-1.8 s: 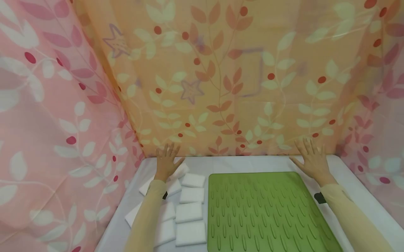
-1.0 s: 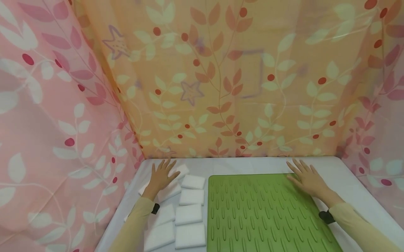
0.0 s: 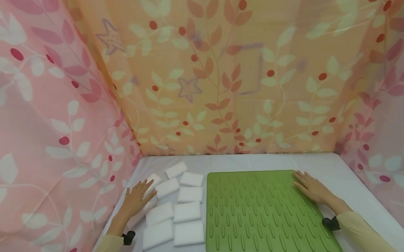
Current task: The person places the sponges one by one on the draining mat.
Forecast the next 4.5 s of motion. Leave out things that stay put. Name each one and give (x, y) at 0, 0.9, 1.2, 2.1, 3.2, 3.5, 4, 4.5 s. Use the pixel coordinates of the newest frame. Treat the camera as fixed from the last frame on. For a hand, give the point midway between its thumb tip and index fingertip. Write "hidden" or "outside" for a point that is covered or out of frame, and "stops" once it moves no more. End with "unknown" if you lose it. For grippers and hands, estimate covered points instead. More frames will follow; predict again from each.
white rectangular sponge: (149, 204) (149, 204) (149, 204) (137, 210) (141, 199) (151, 194) (164, 188) (177, 183)
left hand: (152, 188) (138, 207) (136, 211) (130, 217) (134, 204) (143, 199) (156, 192) (170, 188)
right hand: (295, 179) (300, 183) stops

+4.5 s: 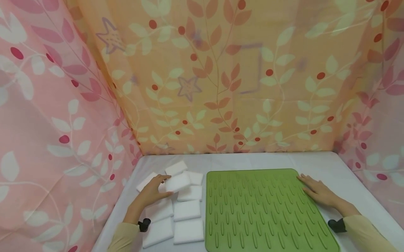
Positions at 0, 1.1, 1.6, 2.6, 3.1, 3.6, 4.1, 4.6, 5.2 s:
white rectangular sponge: (177, 182) (204, 177) (211, 177) (219, 176) stops
left hand: (170, 187) (196, 179) (203, 178) (213, 178) (212, 178) (205, 176) (193, 176) (180, 176) (162, 176)

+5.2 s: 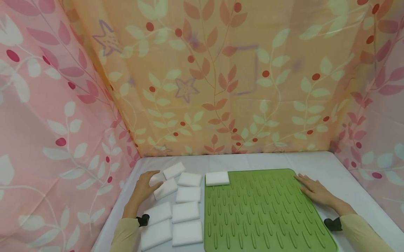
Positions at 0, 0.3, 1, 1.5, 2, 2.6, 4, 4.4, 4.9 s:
white rectangular sponge: (154, 179) (154, 179) (154, 179) (147, 184) (145, 183) (150, 180) (179, 181) (189, 182) (201, 186)
left hand: (160, 178) (150, 181) (141, 187) (140, 190) (139, 188) (144, 185) (174, 184) (185, 186) (196, 188)

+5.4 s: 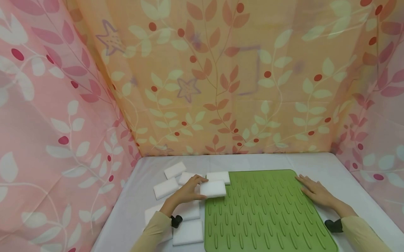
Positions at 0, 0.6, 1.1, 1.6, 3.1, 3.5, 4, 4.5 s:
left hand: (207, 190) (213, 194) (214, 194) (208, 193) (176, 211) (170, 219) (163, 229) (160, 235)

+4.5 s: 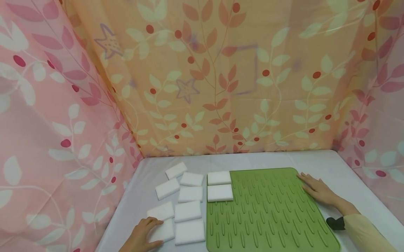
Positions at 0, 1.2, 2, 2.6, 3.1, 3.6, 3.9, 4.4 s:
white rectangular sponge: (161, 232) (159, 235) (166, 221) (182, 212) (196, 211) (205, 210) (212, 211) (220, 211)
left hand: (162, 235) (159, 237) (167, 223) (184, 214) (197, 213) (207, 212) (214, 212) (222, 212)

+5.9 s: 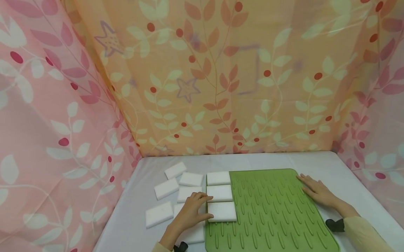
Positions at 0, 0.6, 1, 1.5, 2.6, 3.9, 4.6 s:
white rectangular sponge: (159, 214) (159, 214) (159, 214) (159, 214) (157, 211) (168, 208) (187, 211)
left hand: (213, 209) (190, 207) (175, 210) (159, 214) (152, 218) (164, 215) (182, 217)

